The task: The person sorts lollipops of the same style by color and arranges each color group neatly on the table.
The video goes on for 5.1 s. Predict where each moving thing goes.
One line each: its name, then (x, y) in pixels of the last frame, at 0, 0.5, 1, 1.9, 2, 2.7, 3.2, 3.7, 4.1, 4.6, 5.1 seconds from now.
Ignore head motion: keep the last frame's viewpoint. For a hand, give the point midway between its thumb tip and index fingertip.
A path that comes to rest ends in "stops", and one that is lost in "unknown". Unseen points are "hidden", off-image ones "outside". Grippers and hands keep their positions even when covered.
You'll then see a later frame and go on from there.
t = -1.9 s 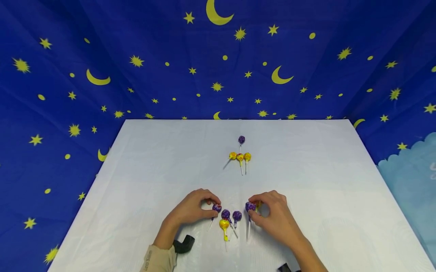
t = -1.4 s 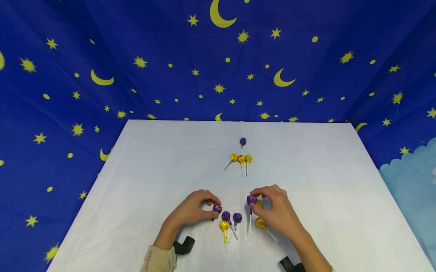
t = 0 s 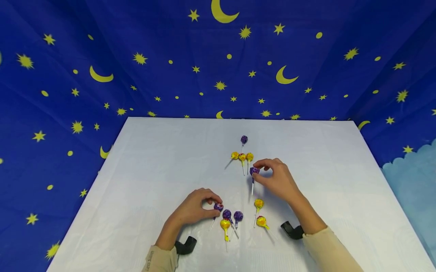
purple lollipop: (254, 173) (256, 161) (256, 154) (256, 143) (257, 142) (255, 137) (252, 139) stops
right hand: (252, 171) (253, 160) (254, 153) (254, 142) (254, 140) (253, 134) (250, 137) (249, 138) (251, 135) (252, 138) (252, 147)

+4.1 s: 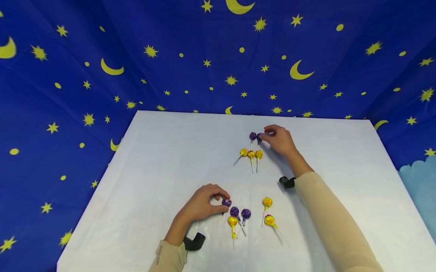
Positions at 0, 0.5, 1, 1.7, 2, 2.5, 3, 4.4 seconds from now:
right hand: (261, 132) (262, 135) (262, 144) (265, 150) (265, 155) (266, 166) (266, 178) (266, 203)

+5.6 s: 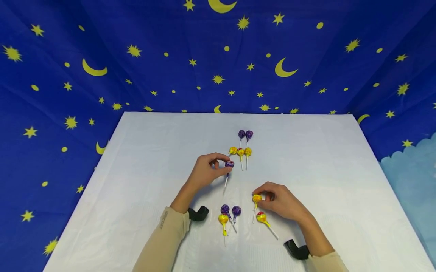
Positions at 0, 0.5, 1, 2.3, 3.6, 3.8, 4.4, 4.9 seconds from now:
purple lollipop: (230, 165) (232, 150) (237, 138) (235, 130) (235, 134) stops
left hand: (228, 165) (232, 149) (236, 138) (234, 128) (233, 133) (230, 133) (218, 139) (216, 151)

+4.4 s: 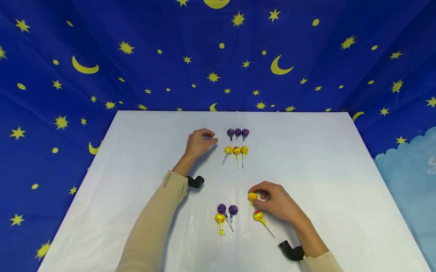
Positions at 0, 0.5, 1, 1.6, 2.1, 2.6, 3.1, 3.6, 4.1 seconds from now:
left hand: (214, 138) (212, 150) (214, 156) (212, 163) (212, 165) (213, 169) (214, 177) (217, 188) (220, 197)

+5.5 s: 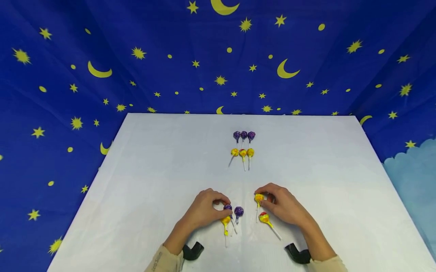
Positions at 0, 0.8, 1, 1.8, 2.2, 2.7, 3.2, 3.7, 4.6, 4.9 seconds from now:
yellow lollipop: (259, 199) (262, 189) (263, 186) (264, 173) (264, 167) (262, 160) (259, 155) stops
right hand: (257, 199) (260, 189) (261, 186) (262, 173) (262, 166) (260, 159) (258, 154) (256, 152) (256, 150) (258, 153)

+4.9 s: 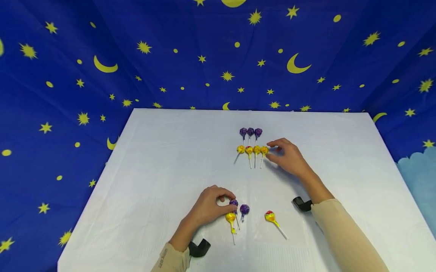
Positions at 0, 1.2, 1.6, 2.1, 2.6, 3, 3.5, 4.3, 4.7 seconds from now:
purple lollipop: (234, 203) (234, 203) (234, 203) (234, 202) (234, 202) (234, 202) (234, 202) (233, 200) (232, 194)
left hand: (235, 204) (236, 203) (235, 203) (235, 202) (235, 202) (235, 202) (235, 202) (234, 199) (232, 193)
right hand: (265, 151) (263, 170) (261, 179) (262, 190) (260, 204) (265, 212) (266, 215) stops

